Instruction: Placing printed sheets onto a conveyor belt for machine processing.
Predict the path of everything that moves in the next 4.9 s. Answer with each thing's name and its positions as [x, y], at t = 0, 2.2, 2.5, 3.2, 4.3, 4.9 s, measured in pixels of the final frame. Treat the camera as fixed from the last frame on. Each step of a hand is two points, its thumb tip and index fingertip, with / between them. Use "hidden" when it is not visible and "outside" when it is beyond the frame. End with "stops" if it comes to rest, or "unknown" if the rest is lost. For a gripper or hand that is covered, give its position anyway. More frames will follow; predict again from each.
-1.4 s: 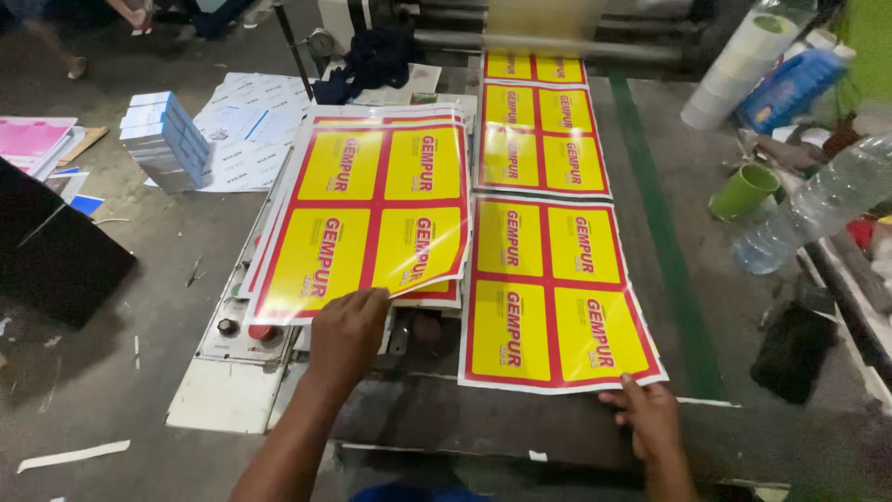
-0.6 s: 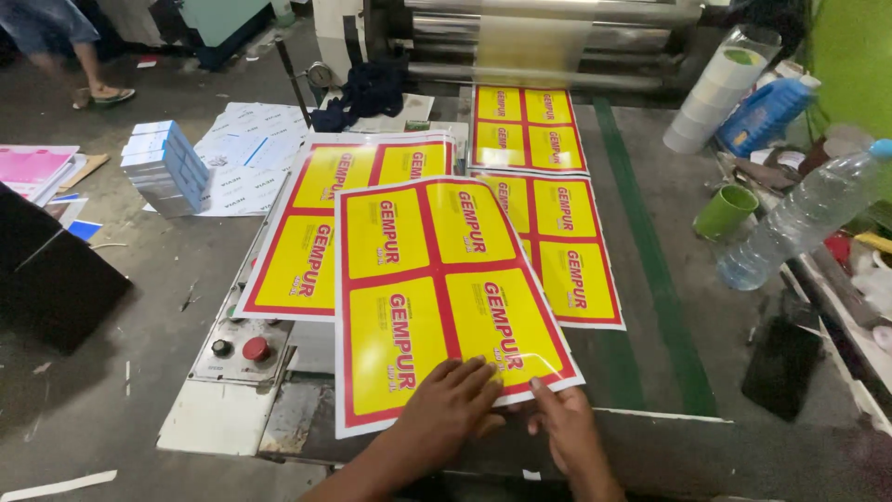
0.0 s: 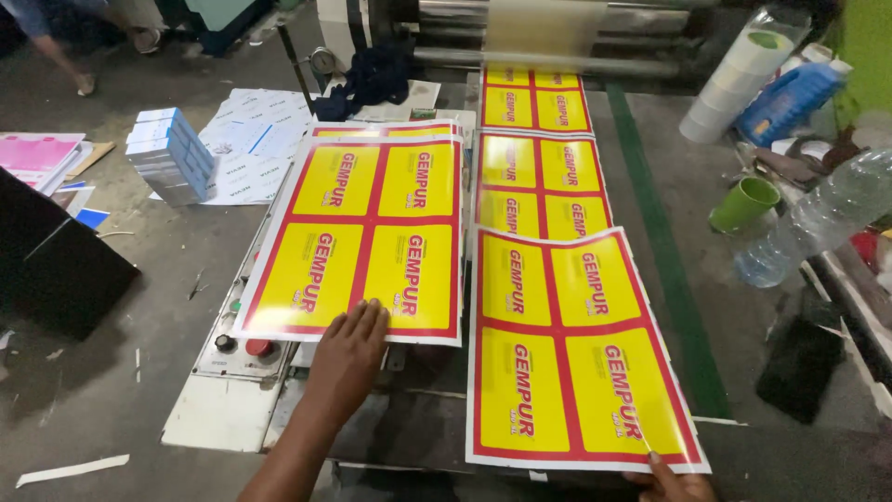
yellow and red printed sheet: [557, 330] [513, 68] stops
yellow and red printed sheet: [371, 220] hidden hidden [487, 113] stops
yellow and red printed sheet: hidden [353, 214] [357, 224] [363, 226] [151, 12] [434, 148]
yellow and red printed sheet: hidden hidden hidden hidden [272, 216] [364, 218]
left hand: [382, 339]/[378, 308] [368, 332]/[374, 310] [378, 342]/[375, 330] [361, 319]/[360, 311] [436, 339]/[435, 322] [397, 345]/[389, 306]

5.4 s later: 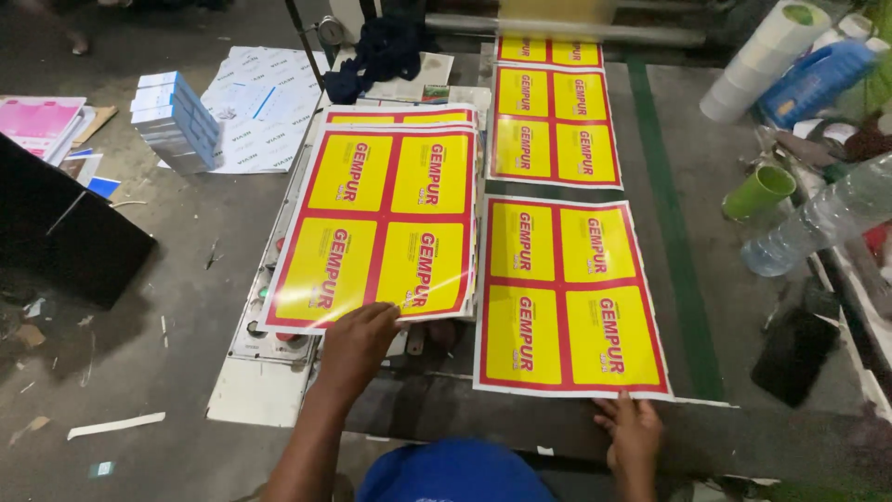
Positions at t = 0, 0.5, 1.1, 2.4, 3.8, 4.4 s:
yellow and red printed sheet: [560, 286] [570, 197] stops
yellow and red printed sheet: [383, 216] [378, 214] [432, 225] [558, 250] [561, 127] [561, 127]
yellow and red printed sheet: hidden hidden [318, 215] [387, 206] [594, 295] [559, 272]
left hand: [397, 325]/[394, 312] [356, 290]/[353, 276] [479, 355]/[486, 324] [399, 311]/[398, 297] [406, 313]/[401, 291] [400, 294]/[395, 285]
right hand: [623, 392]/[618, 388] [606, 323]/[600, 321] [516, 341]/[508, 331] [619, 344]/[613, 346] [657, 419]/[657, 412] [623, 367]/[622, 365]

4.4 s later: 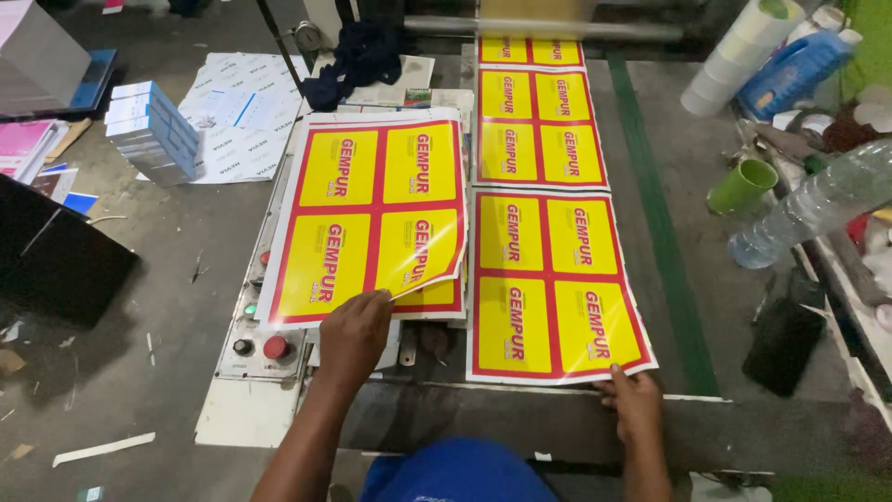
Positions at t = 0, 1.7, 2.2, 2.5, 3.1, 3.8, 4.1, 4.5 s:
yellow and red printed sheet: [546, 276] [508, 74] stops
yellow and red printed sheet: [376, 209] [533, 288] [525, 249] [508, 61] stops
yellow and red printed sheet: hidden [363, 189] [363, 189] [363, 189] [366, 210] [418, 239] [480, 253] [562, 273]
yellow and red printed sheet: hidden hidden hidden hidden hidden [300, 213] [300, 213] [375, 198]
right hand: [615, 367]/[614, 364] [663, 417]/[660, 412] [620, 356]/[618, 357] [613, 356]/[612, 352] [535, 373]/[531, 360] [500, 357]/[492, 348] [561, 374]/[559, 365] [614, 389]/[613, 386]

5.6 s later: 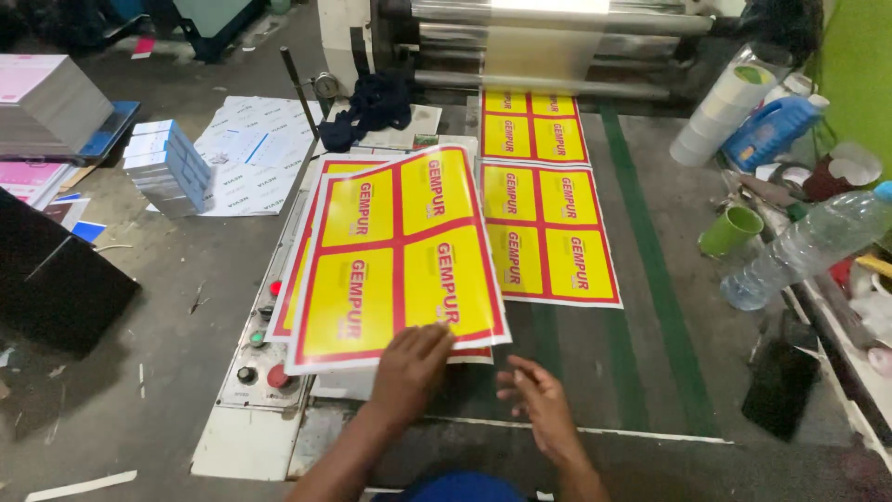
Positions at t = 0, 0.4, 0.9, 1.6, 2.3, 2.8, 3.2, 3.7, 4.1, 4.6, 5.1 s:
yellow and red printed sheet: [399, 243] [451, 270] [550, 316] [523, 114] stops
yellow and red printed sheet: hidden [348, 255] [386, 244] [390, 254] [475, 289] [561, 328] [554, 309] [532, 173] stops
yellow and red printed sheet: hidden hidden hidden hidden [352, 242] [387, 241] [390, 245] [382, 250] [429, 264] [516, 291] [569, 327]
yellow and red printed sheet: hidden hidden hidden hidden hidden hidden hidden hidden [318, 265] [318, 265] [387, 244]
left hand: [442, 357]/[449, 334] [487, 382]/[486, 359] [408, 363]/[409, 340] [412, 361]/[413, 342] [473, 391]/[471, 368] [408, 365]/[408, 341] [409, 360]/[411, 344] [390, 342]/[390, 328] [477, 393]/[481, 369] [450, 377]/[446, 353] [402, 364]/[411, 343]
right hand: [520, 375]/[512, 360] [560, 380]/[557, 375] [640, 442]/[640, 434] [609, 382]/[610, 377] [568, 398]/[565, 395] [638, 448]/[638, 443] [620, 425]/[619, 420] [612, 381]/[608, 380] [534, 396]/[528, 383] [602, 412]/[598, 406] [652, 448]/[651, 443]

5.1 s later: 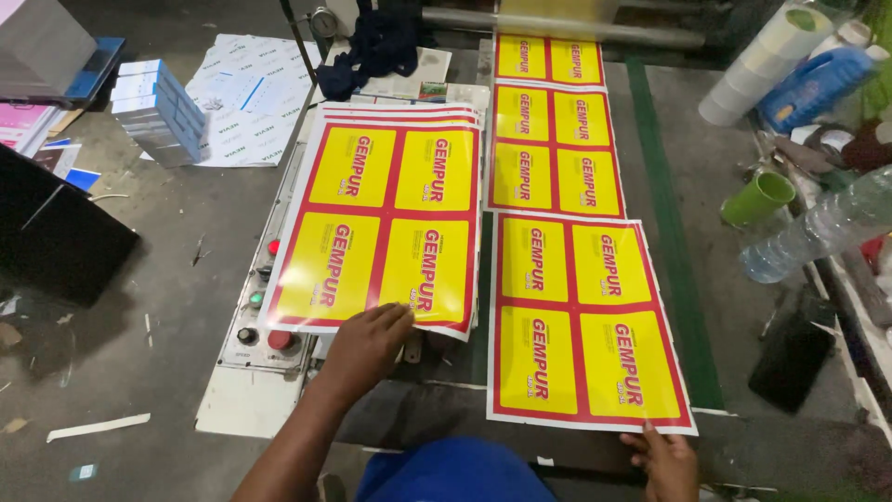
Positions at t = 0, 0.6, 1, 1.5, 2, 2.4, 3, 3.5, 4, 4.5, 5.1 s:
yellow and red printed sheet: [574, 307] [553, 271] [517, 74] stops
yellow and red printed sheet: [385, 213] [386, 224] [384, 234] [413, 306] [545, 320] [521, 295] [488, 223] [554, 49] stops
yellow and red printed sheet: hidden hidden hidden [321, 228] [367, 211] [350, 182] [344, 180] [341, 209] [351, 219] [439, 226] [563, 258]
yellow and red printed sheet: hidden hidden hidden hidden hidden hidden hidden hidden hidden [319, 233] [387, 209]
left hand: [400, 337]/[408, 316] [409, 330]/[408, 316] [439, 343]/[439, 327] [473, 368]/[473, 346] [396, 334]/[395, 303] [394, 322]/[391, 296] [391, 320]/[392, 294] [382, 306]/[378, 297] [369, 275]/[367, 268] [495, 364]/[501, 337] [401, 334]/[402, 312]
right hand: [647, 421]/[646, 416] [616, 363]/[612, 364] [568, 370]/[564, 359] unknown

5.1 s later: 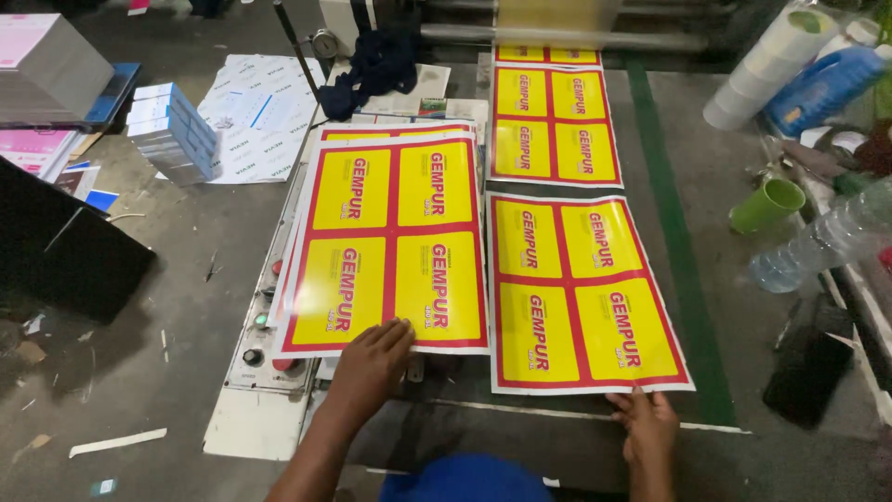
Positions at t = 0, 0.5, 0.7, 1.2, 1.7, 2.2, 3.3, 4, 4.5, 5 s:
yellow and red printed sheet: [569, 283] [555, 240] [532, 73] [532, 73] [532, 73] [532, 73] [532, 73] [532, 73] [532, 73] hidden
yellow and red printed sheet: [392, 233] [388, 240] [384, 241] [437, 245] [553, 270] [562, 278] [539, 138] stops
yellow and red printed sheet: hidden hidden hidden [321, 276] [403, 243] [386, 240] [443, 253] [571, 285] [562, 282] [556, 230]
yellow and red printed sheet: hidden hidden hidden hidden hidden hidden hidden [413, 248] [397, 243] [392, 248]
left hand: [410, 356]/[410, 333] [407, 363]/[406, 345] [389, 338]/[390, 322] [476, 364]/[481, 341] [445, 383]/[426, 333] [413, 367]/[411, 337] [501, 379]/[492, 344] [376, 343]/[344, 314] [412, 372]/[416, 342] [408, 360]/[411, 338]
right hand: [635, 386]/[633, 381] [604, 315]/[596, 314] [605, 323]/[600, 319] [522, 366]/[513, 351] [625, 382]/[623, 376] [612, 380]/[608, 378] [549, 356]/[542, 346] [647, 393]/[647, 384] [631, 384]/[628, 380] [615, 324]/[606, 322]

